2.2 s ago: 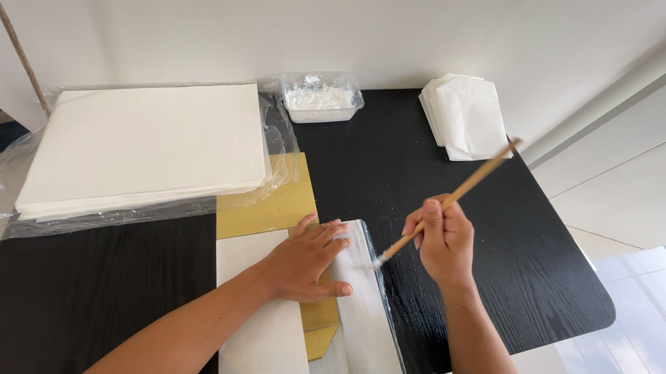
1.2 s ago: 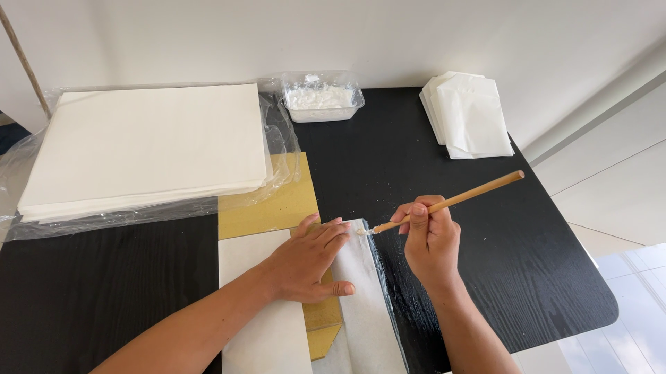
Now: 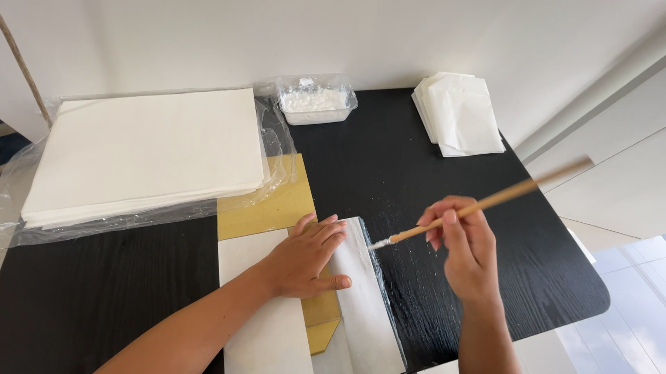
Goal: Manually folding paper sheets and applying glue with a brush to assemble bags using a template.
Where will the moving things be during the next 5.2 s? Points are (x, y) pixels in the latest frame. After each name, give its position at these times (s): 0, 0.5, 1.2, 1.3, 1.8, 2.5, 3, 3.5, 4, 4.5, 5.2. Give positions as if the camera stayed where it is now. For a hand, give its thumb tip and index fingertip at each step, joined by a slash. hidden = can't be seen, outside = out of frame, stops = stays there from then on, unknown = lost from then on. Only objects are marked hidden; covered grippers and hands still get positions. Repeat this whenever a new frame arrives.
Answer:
wooden glue brush: (477, 207) (484, 287) (487, 295) (473, 287) (498, 316) (490, 327) (535, 372) (531, 372) (511, 359) outside outside
left hand: (356, 286)/(344, 242) (350, 275)/(344, 236) (351, 274)/(346, 236) stops
right hand: (451, 213)/(432, 215) (442, 275)/(440, 275) (439, 281)/(434, 284) (432, 278)/(429, 280) (442, 301)/(439, 301) (439, 316)/(435, 315) (462, 349)/(459, 349) (467, 363)/(461, 361) (453, 345)/(447, 345) outside outside/(450, 369)

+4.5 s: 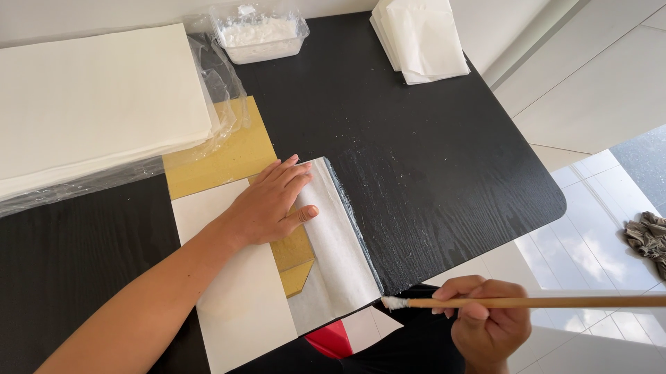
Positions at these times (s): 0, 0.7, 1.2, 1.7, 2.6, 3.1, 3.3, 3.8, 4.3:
wooden glue brush: (526, 302) (497, 305) (522, 284) (440, 152) (400, 164) (417, 199) (425, 208) (443, 228) (444, 238)
right hand: (472, 304)/(471, 295) (421, 296)/(424, 287) (456, 281)/(429, 257) (380, 154)/(380, 155) (352, 170)/(354, 171) (368, 211)/(368, 211) (373, 222)/(373, 221) (392, 250)/(385, 253) (404, 268)/(395, 281)

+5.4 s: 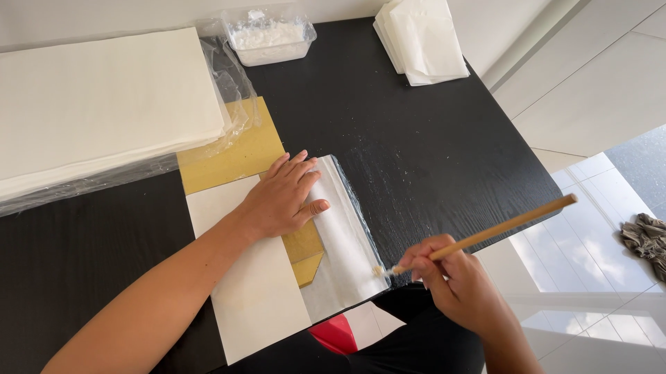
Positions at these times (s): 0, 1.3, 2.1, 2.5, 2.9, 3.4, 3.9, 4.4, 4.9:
wooden glue brush: (473, 239) (520, 306) (521, 313) (525, 236) (450, 30) (335, 5) (329, 38) (326, 46) (331, 53)
folded white paper sheet: (287, 253) (287, 253) (287, 253) (287, 253) (287, 241) (277, 221) (277, 226) (284, 231) (280, 234)
left hand: (327, 205)/(319, 177) (327, 205)/(320, 178) (327, 203)/(319, 176) (324, 188)/(311, 161) (313, 172)/(308, 153) (304, 168)/(305, 148) (304, 171)/(304, 147) (294, 166)/(300, 142) (290, 163)/(295, 139)
right hand: (417, 261)/(416, 262) (434, 292)/(445, 284) (433, 304)/(436, 305) (511, 237)/(473, 226) (403, 42)/(410, 33) (318, 2)/(313, 7) (308, 21)/(315, 18) (304, 50)/(328, 26) (319, 86)/(340, 58)

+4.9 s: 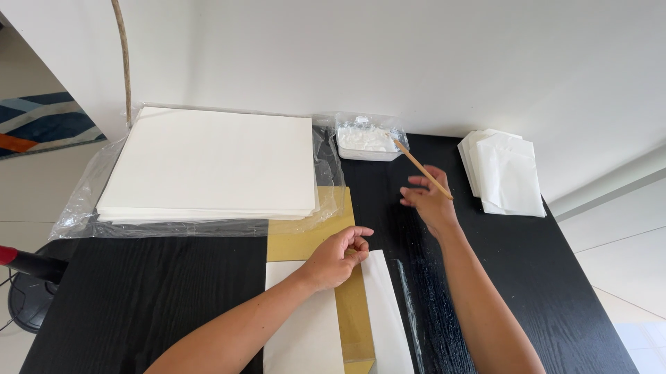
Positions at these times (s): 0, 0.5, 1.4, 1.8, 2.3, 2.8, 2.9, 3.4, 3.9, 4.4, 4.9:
folded white paper sheet: (337, 324) (344, 342) (336, 350) (328, 353) (314, 354) (318, 355) stops
left hand: (362, 257)/(371, 235) (371, 258)/(370, 225) outside/(308, 290) outside/(309, 290) outside/(307, 285) (342, 347)/(313, 283) (341, 349)/(313, 283) (327, 297)/(328, 274) (342, 326)/(341, 279) (338, 320)/(338, 275) (320, 309)/(330, 287)
right hand: (403, 192)/(426, 172) (455, 325)/(402, 304) (453, 314)/(401, 295) (448, 312)/(393, 295) (391, 295)/(347, 285) (348, 260)/(327, 264) (345, 251)/(327, 257) (340, 340)/(322, 347) outside outside outside

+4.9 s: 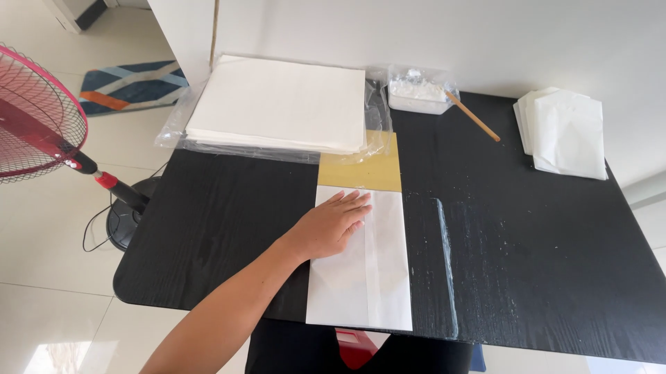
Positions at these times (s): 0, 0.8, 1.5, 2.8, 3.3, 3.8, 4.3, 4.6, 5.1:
left hand: (361, 226)/(371, 212) (349, 344)/(355, 295) (304, 291)/(329, 264) (341, 255)/(333, 237) (361, 243)/(353, 238) (354, 239)/(353, 228) (359, 232)/(361, 231) (360, 234)/(361, 235) (357, 237)/(353, 229)
right hand: (387, 355)/(389, 311) (368, 342)/(377, 296) (392, 321)/(391, 274) (385, 266)/(382, 245) (379, 256)/(375, 246) (376, 243)/(371, 241) (372, 237)/(368, 241) (371, 233)/(366, 241) (369, 235)/(372, 228)

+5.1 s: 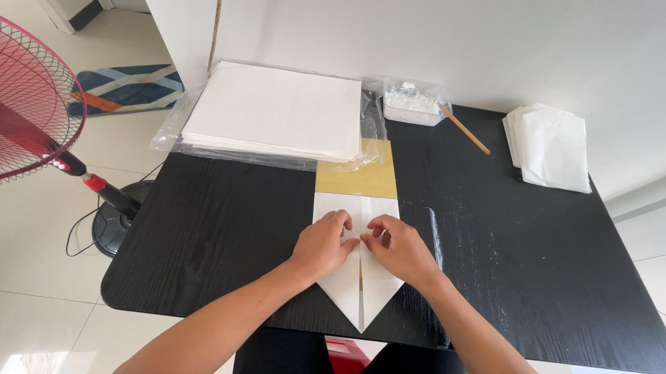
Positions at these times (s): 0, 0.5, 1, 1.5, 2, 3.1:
left hand: (353, 243)/(349, 234) (339, 276)/(346, 261) (358, 311)/(360, 242) (364, 332)/(349, 237) (357, 335)/(347, 238) (362, 328)/(340, 247)
right hand: (365, 240)/(368, 233) (381, 275)/(374, 255) (366, 322)/(370, 243) (360, 334)/(363, 237) (360, 337)/(363, 236) (353, 334)/(364, 236)

